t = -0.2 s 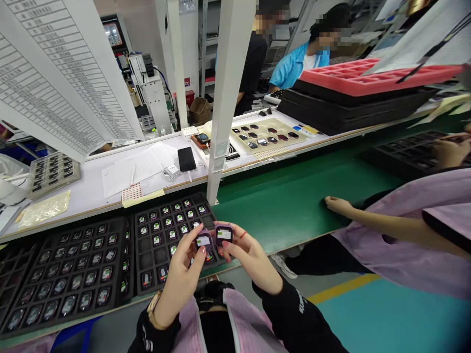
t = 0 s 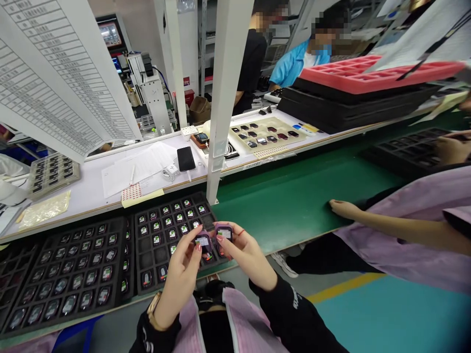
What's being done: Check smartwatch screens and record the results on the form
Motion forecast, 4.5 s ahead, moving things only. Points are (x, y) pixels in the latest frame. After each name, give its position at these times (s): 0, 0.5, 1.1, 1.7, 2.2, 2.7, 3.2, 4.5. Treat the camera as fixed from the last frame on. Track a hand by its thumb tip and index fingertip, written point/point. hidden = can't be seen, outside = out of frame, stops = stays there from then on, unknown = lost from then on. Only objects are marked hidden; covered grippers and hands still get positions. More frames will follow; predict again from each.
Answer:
purple smartwatch body: (202, 241) (196, 238) (190, 228) (186, 226) (186, 226) (186, 226) (187, 227) (161, 258)
purple smartwatch body: (224, 232) (216, 232) (210, 225) (204, 223) (205, 222) (203, 222) (205, 224) (201, 243)
left hand: (200, 246)/(198, 228) (205, 248)/(193, 222) (199, 236)/(186, 211) (194, 233)/(183, 210) (193, 231)/(185, 212) (192, 230)/(185, 213) (192, 227)/(187, 215) (163, 265)/(155, 249)
right hand: (217, 236)/(214, 226) (223, 226)/(206, 220) (217, 219)/(201, 215) (205, 232)/(196, 212) (206, 229)/(197, 211) (203, 229)/(196, 212) (204, 227)/(197, 215) (203, 248)/(201, 235)

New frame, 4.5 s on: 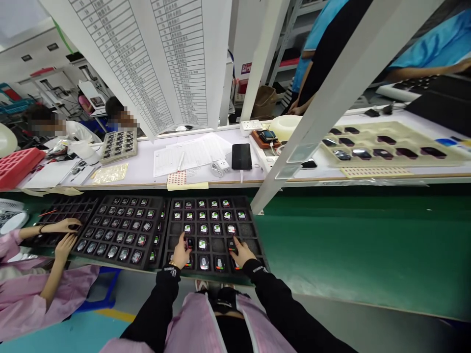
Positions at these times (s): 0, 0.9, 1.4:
left hand: (189, 251)/(185, 233) (176, 262)/(171, 251) (172, 294)/(167, 283)
right hand: (233, 252)/(235, 238) (261, 254)/(257, 252) (263, 253)/(258, 254)

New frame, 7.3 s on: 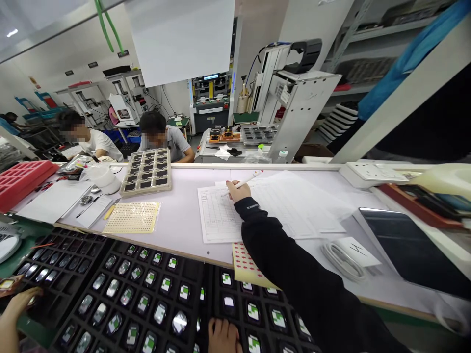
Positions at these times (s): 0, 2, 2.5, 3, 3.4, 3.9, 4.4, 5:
white pen with red tip: (245, 181) (288, 180) (275, 181) (263, 183) (252, 189) (252, 188) (251, 189) (245, 190)
right hand: (226, 182)/(231, 193) (263, 171)/(269, 179) (250, 175)/(256, 183) (239, 180)/(244, 189) (227, 186)/(236, 190) (228, 187)/(235, 191) (227, 188)/(234, 192) (225, 189)/(234, 197)

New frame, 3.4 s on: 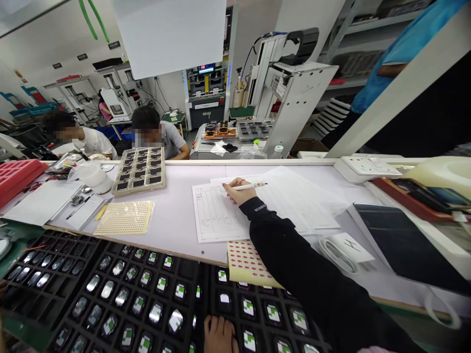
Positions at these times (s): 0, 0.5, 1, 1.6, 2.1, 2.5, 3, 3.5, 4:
white pen with red tip: (247, 186) (247, 186) (246, 186) (240, 188) (237, 188) (243, 186) (241, 187) (231, 197) (217, 190)
right hand: (221, 184)/(230, 188) (222, 185)/(229, 189) (222, 186)/(229, 190) (220, 187)/(229, 195) (219, 190)/(227, 195) (222, 186)/(230, 193) (222, 182)/(226, 181) (204, 195)/(213, 198) (200, 189)/(209, 197)

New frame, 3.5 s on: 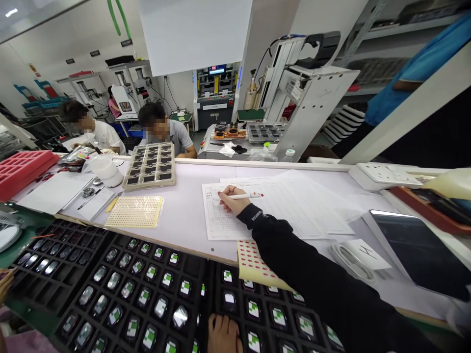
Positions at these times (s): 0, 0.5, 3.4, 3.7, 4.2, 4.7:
white pen with red tip: (242, 196) (229, 188) (238, 191) (237, 191) stops

